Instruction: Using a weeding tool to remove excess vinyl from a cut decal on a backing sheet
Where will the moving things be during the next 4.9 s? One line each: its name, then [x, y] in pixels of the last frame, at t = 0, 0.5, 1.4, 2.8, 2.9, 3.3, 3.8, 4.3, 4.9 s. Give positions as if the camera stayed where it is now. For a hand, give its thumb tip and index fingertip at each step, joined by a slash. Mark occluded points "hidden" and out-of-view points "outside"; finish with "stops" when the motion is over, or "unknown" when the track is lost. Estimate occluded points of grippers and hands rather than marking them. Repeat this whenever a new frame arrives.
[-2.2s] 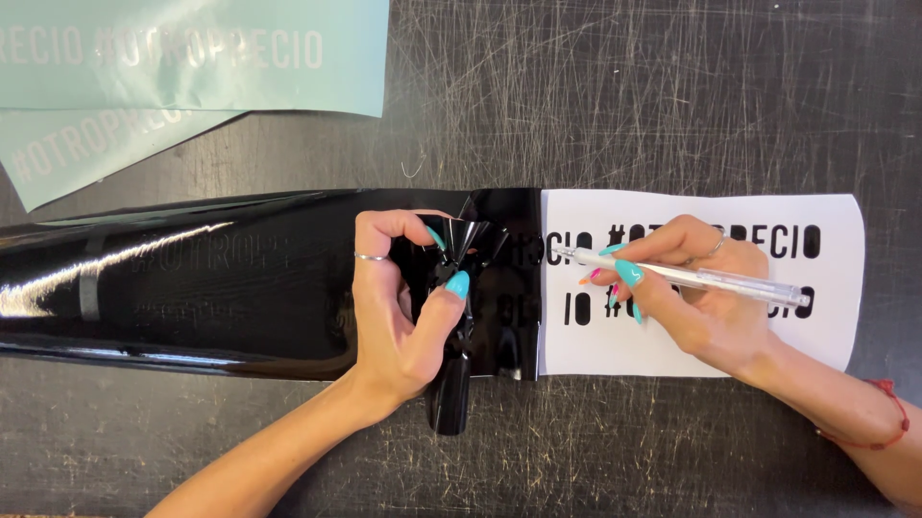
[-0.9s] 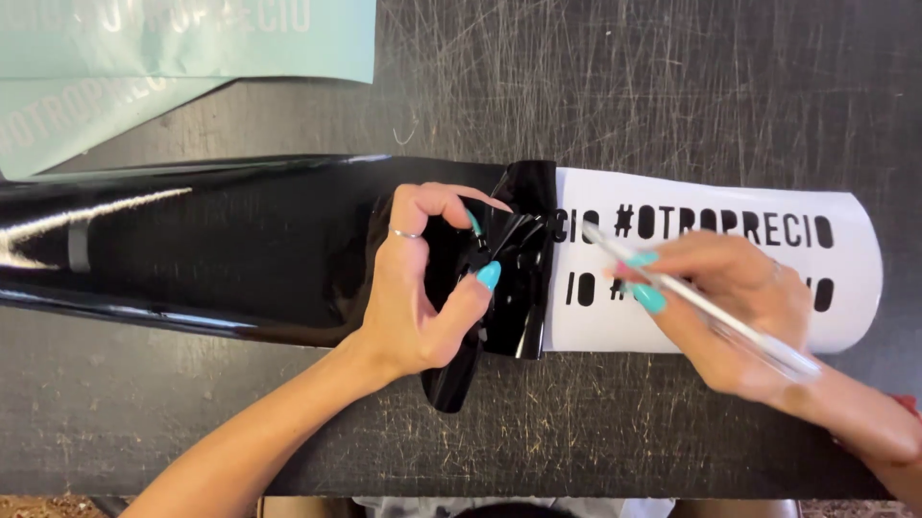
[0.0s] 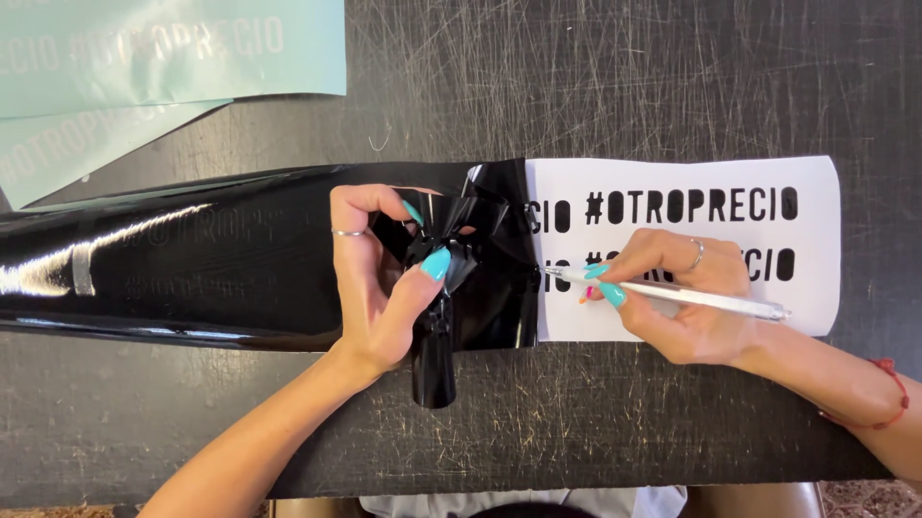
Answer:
silver and white weeding pen: [666, 292] [671, 291] [661, 305] [654, 279] [656, 274] [657, 280] [653, 286] [643, 300] [659, 268]
black vinyl decal sheet with white backing: [478, 255] [470, 257] [465, 258] [463, 258] [466, 257] [466, 256] [459, 257] stops
left hand: [435, 258]/[403, 221] [428, 256]/[394, 221] [421, 254]/[385, 219] [412, 246]/[382, 213] [415, 248]/[383, 213] [417, 246]/[386, 211] [388, 235]/[354, 202] [394, 239]/[363, 203] [380, 236]/[349, 200]
right hand: [613, 292]/[607, 285] [614, 290]/[605, 284] [606, 301]/[602, 298] [612, 281]/[599, 270] [612, 279]/[598, 268] [615, 282]/[600, 274] [615, 288]/[600, 277] [595, 293]/[587, 285] [610, 275]/[599, 264]

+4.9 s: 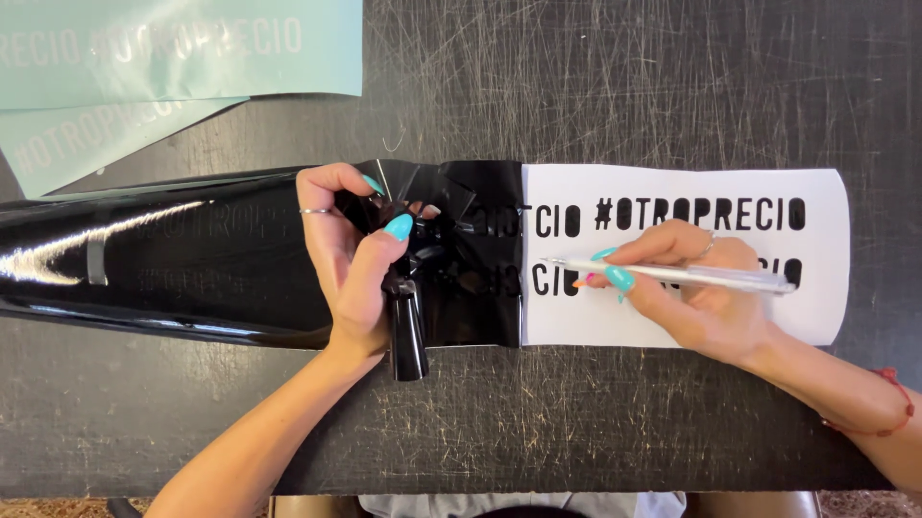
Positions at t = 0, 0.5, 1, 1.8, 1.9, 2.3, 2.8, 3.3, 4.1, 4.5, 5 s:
silver and white weeding pen: [668, 273] [643, 285] [637, 289] [641, 297] [647, 298] [644, 296] [641, 299] [642, 309] [645, 305] [649, 292] [658, 220]
black vinyl decal sheet with white backing: [470, 256] [469, 254] [464, 254] [467, 248] [466, 248] [461, 250] [456, 251] stops
left hand: [397, 233]/[367, 197] [406, 232]/[377, 201] [389, 221]/[354, 188] [407, 225]/[374, 195] [408, 225]/[374, 197] [395, 228]/[360, 194] [372, 216]/[336, 182] [381, 219]/[351, 185] [358, 216]/[330, 178] [363, 220]/[335, 180] [380, 221]/[351, 187]
right hand: [620, 279]/[609, 268] [608, 288]/[591, 274] [605, 287]/[589, 275] [600, 297]/[594, 286] [601, 299]/[594, 288] [601, 296]/[593, 288] [596, 297]/[590, 286] [595, 306]/[589, 300] [597, 303]/[594, 297] [611, 290]/[594, 277] [605, 228]/[595, 216]

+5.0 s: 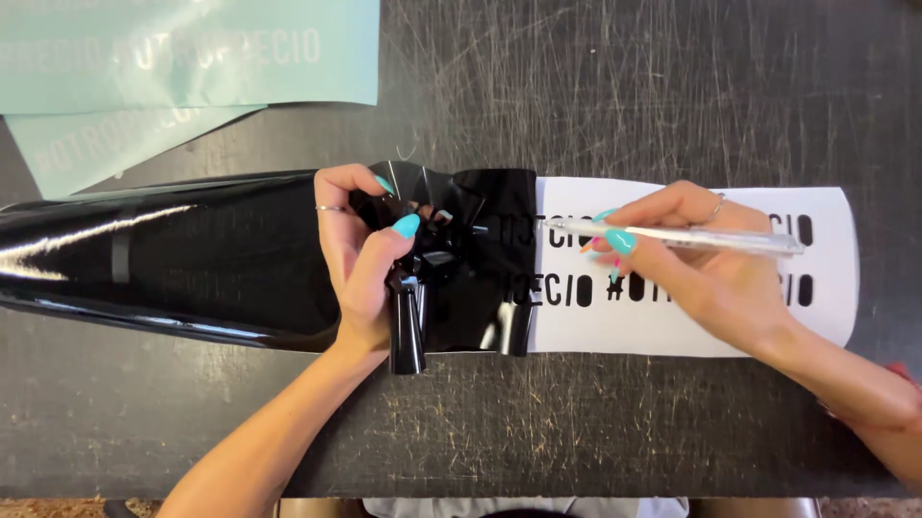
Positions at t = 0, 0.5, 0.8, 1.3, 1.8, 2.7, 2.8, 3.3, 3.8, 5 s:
silver and white weeding pen: [673, 236] [654, 252] [660, 252] [660, 251] [659, 255] [652, 267] [653, 268] [673, 244] [600, 276] [665, 275]
black vinyl decal sheet with white backing: [473, 265] [480, 252] [483, 253] [480, 254] [478, 258] [472, 255] [468, 257] [466, 257] [460, 271] [510, 282]
left hand: [405, 233]/[378, 199] [418, 232]/[389, 196] [418, 230]/[392, 196] [418, 233]/[392, 194] [402, 230]/[374, 196] [407, 229]/[379, 195] [395, 228]/[366, 192] [398, 219]/[367, 190] [393, 238]/[364, 209] [405, 293]/[386, 252]
right hand: [620, 242]/[610, 230] [603, 249]/[601, 239] [606, 248]/[601, 235] [605, 246]/[604, 238] [604, 251]/[604, 242] [599, 262]/[594, 259] [600, 262]/[596, 257] [636, 260]/[613, 216] [581, 289]/[565, 285] [596, 288]/[614, 287]

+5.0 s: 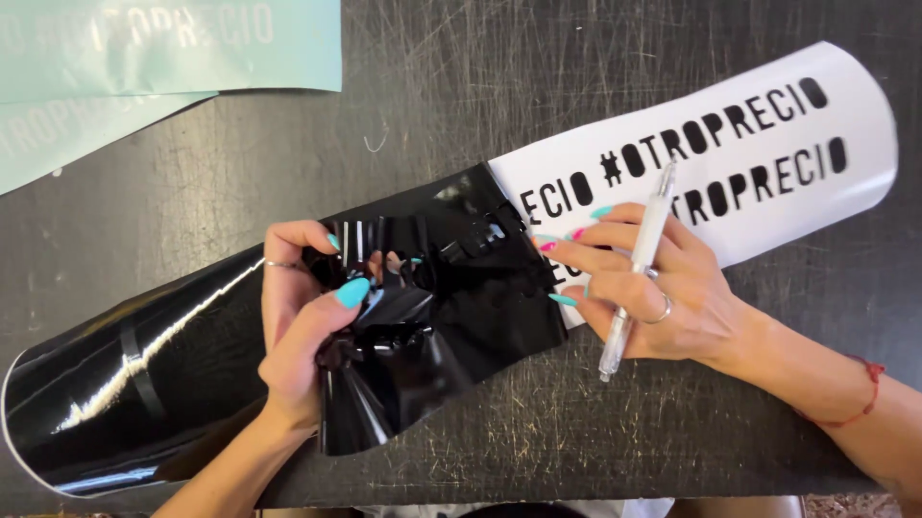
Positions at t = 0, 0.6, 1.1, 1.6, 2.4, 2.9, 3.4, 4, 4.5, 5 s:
silver and white weeding pen: [638, 268] [615, 255] [594, 243] [638, 285] [574, 315] [579, 312] [582, 311] [592, 306] stops
black vinyl decal sheet with white backing: [470, 279] [457, 274] [445, 267] [448, 260] [447, 257] [444, 257] [443, 264] [432, 265] stops
left hand: [349, 296]/[330, 250] [351, 301]/[328, 256] [328, 283]/[306, 239] [337, 285]/[316, 240] [339, 283]/[317, 241] [312, 279]/[294, 236] [307, 270]/[284, 233] [313, 280]/[290, 235] [326, 275]/[296, 239] [319, 273]/[289, 234]
right hand: [566, 281]/[584, 281] [549, 319]/[572, 266] [577, 265]/[537, 233] [578, 303]/[560, 279] [505, 366]/[563, 330] [509, 376]/[561, 321] [514, 357]/[566, 324] [539, 363]/[551, 310] [534, 359]/[561, 312] [530, 360]/[562, 307]

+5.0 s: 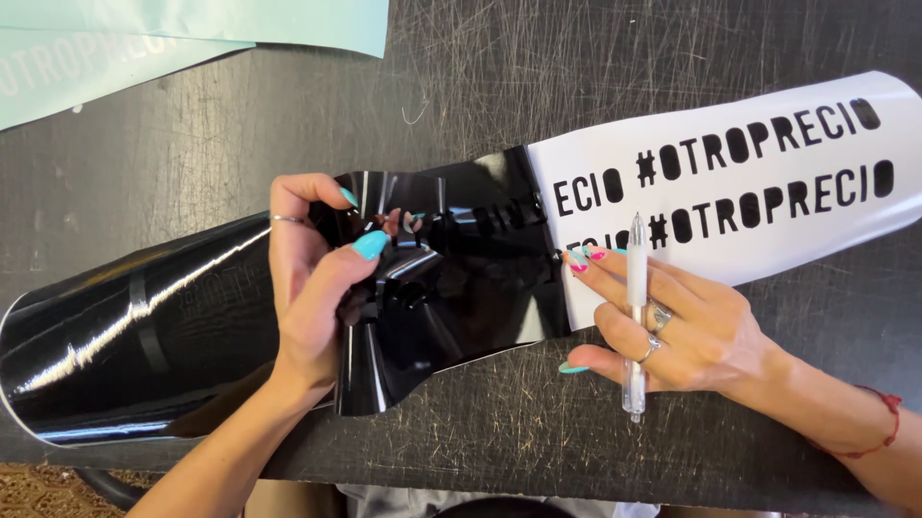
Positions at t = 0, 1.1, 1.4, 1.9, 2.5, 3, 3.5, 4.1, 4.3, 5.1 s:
silver and white weeding pen: [635, 314] [639, 326] [638, 328] [655, 327] [648, 331] [657, 324] [647, 315] [637, 315] [641, 316] [649, 315]
right hand: [563, 361]/[600, 311] [573, 384]/[605, 327] [573, 389]/[609, 326] [595, 403]/[620, 333] [590, 411]/[615, 337] [590, 403]/[621, 332] [586, 379]/[610, 320] [575, 374]/[601, 312] [575, 375]/[602, 314] [597, 374]/[623, 321]

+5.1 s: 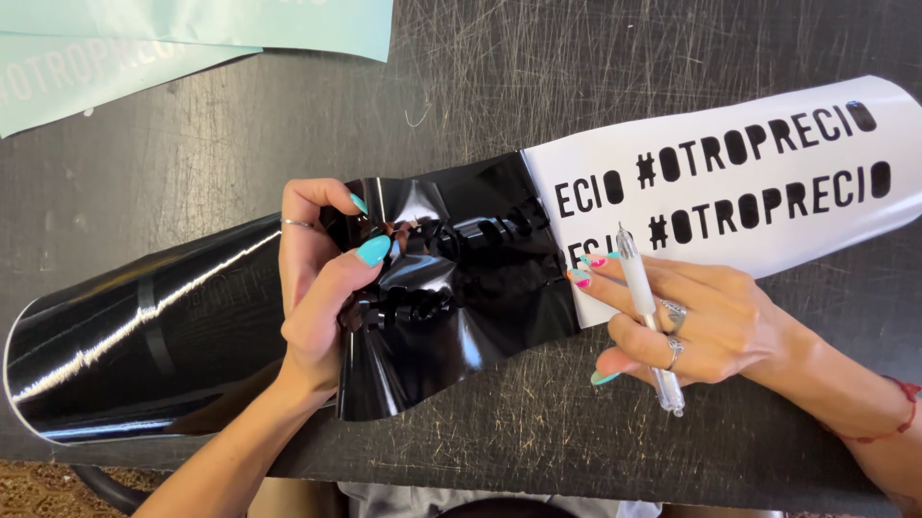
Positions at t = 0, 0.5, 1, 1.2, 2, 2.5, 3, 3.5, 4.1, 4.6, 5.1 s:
silver and white weeding pen: [648, 318] [650, 317] [658, 319] [652, 322] [674, 255] [656, 263] [657, 260] [668, 266] [661, 265] [659, 263] [675, 271]
left hand: [373, 253]/[350, 215] [339, 235]/[316, 200] [339, 231]/[319, 200] [339, 230]/[319, 199] [351, 235]/[328, 202] [356, 238]/[356, 202] [362, 240]/[357, 206] [361, 244]/[351, 210] [364, 248]/[351, 211] [359, 249]/[351, 211] [365, 255]/[351, 218]
right hand: [598, 375]/[623, 324] [600, 378]/[625, 323] [606, 381]/[629, 328] [606, 385]/[627, 332] [648, 274]/[618, 230] [619, 245]/[605, 227] [621, 235]/[606, 229] [628, 242]/[613, 233] [619, 242]/[605, 233] [621, 241]/[610, 232] [630, 250]/[617, 235]

